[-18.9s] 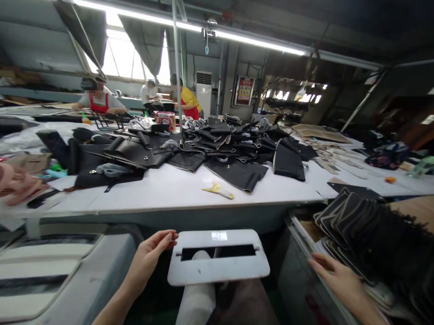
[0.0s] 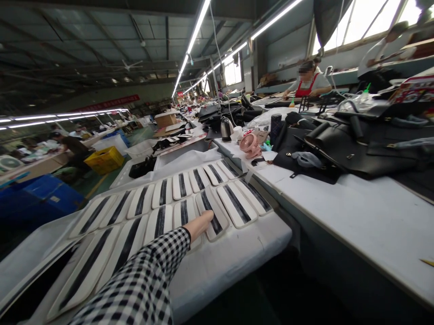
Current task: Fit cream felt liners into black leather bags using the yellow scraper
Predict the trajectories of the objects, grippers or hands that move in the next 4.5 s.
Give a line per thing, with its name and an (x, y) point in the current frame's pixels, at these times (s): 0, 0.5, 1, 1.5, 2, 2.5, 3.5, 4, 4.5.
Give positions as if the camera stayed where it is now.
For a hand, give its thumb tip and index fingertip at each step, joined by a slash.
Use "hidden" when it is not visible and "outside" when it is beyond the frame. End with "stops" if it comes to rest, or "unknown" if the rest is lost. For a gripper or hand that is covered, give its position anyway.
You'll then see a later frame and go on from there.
cream felt liner with black stripe: (212, 215) (213, 207) (285, 168) hidden hidden hidden outside hidden hidden
left hand: (216, 206)/(217, 207) (205, 189)/(211, 192) (259, 163)/(260, 149) unknown

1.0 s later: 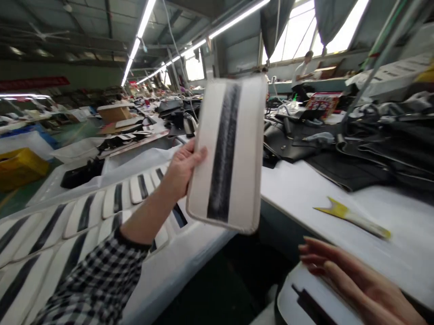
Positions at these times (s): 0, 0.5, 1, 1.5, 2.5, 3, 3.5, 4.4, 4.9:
black leather bag with cream rim: (279, 305) (279, 305) outside outside outside outside outside outside outside
cream felt liner with black stripe: (226, 153) outside outside outside outside outside outside outside outside
left hand: (206, 150)/(208, 140) (349, 285)/(379, 267) (285, 265)/(292, 276) unknown
right hand: (327, 264)/(309, 242) outside unknown

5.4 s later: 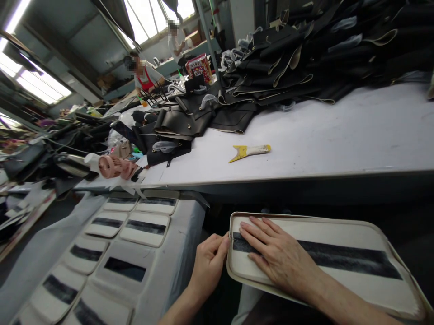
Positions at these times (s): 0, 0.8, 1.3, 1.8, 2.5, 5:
black leather bag with cream rim: (278, 294) (264, 215) hidden hidden (315, 301) (355, 312)
cream felt liner with black stripe: (319, 256) (276, 219) (290, 233) (308, 253) (306, 258) (296, 255)
left hand: (230, 239)/(234, 251) (238, 227)/(232, 232) unknown
right hand: (253, 251)/(239, 230) (253, 241)/(238, 230) unknown

